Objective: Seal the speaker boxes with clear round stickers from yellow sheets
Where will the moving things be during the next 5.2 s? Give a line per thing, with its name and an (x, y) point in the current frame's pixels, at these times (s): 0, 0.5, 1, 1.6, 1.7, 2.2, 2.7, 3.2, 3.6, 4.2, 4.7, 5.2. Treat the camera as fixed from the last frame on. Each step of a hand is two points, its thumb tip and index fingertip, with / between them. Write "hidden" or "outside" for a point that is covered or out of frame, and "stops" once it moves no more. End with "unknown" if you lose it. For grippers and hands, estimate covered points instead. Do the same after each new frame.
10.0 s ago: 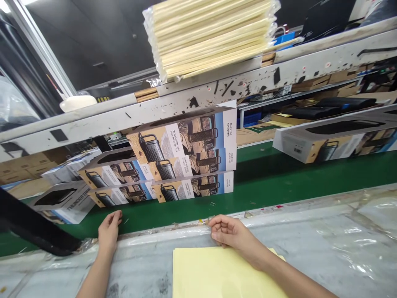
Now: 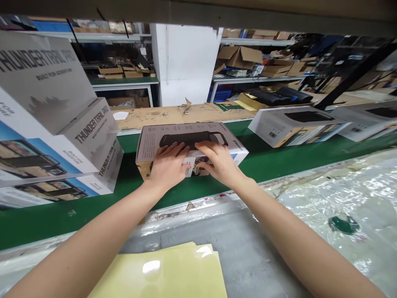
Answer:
speaker box: (190, 149) (203, 151) (163, 156) (168, 163) (168, 163) (168, 163) (168, 163) (168, 163) (156, 166) (146, 166) (142, 170) (137, 177)
right hand: (201, 159)/(196, 144) (204, 160)/(202, 145) (195, 184)/(194, 173) outside outside outside outside outside (48, 182)/(63, 167) (52, 168)/(45, 163) (63, 177)/(57, 183) outside

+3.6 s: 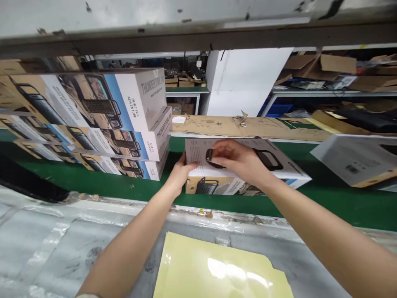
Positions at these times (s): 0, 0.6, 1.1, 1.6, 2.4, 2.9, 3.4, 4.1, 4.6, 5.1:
speaker box: (242, 168) (236, 166) (231, 168) (228, 173) (219, 172) (219, 172) (219, 172) (207, 165) stops
left hand: (200, 163)/(197, 152) (190, 162)/(186, 150) (185, 163)/(180, 153) (184, 168)/(183, 159) (204, 278)/(228, 284) (210, 275)/(227, 279) (221, 209)/(237, 209) (196, 137)/(197, 138) (192, 137)/(193, 135) (206, 142)/(197, 141)
right hand: (212, 160)/(213, 152) (178, 151)/(174, 146) (179, 159)/(173, 162) (212, 283)/(203, 279) outside outside outside (202, 136)/(202, 129) (203, 138)/(196, 131) (252, 252)/(244, 247)

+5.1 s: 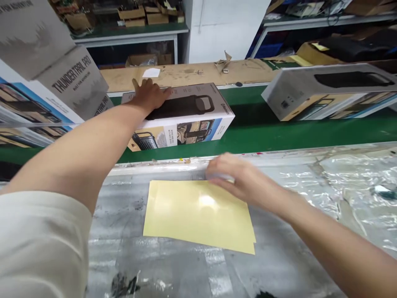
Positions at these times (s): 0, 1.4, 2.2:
speaker box: (179, 118) (163, 121) (155, 117)
left hand: (173, 86)/(165, 89) (174, 203)/(183, 195) (221, 94)/(205, 81)
right hand: (209, 173)/(204, 172) (192, 202)/(190, 207) (234, 78)/(242, 70)

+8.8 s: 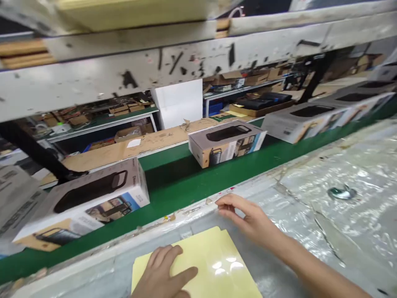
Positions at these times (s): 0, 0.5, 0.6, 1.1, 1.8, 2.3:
speaker box: (226, 142) (231, 141) (231, 138) (211, 156) (203, 159) (201, 163)
left hand: (186, 286)/(193, 272) (231, 148)/(224, 134) (227, 147)/(222, 136) (204, 168)/(197, 155) (198, 170)/(195, 160) (195, 176)/(198, 163)
right hand: (221, 207)/(216, 207) (275, 178)/(267, 179) (276, 178)/(268, 178) (241, 167)/(234, 163) (207, 165)/(198, 159) (199, 159)/(200, 158)

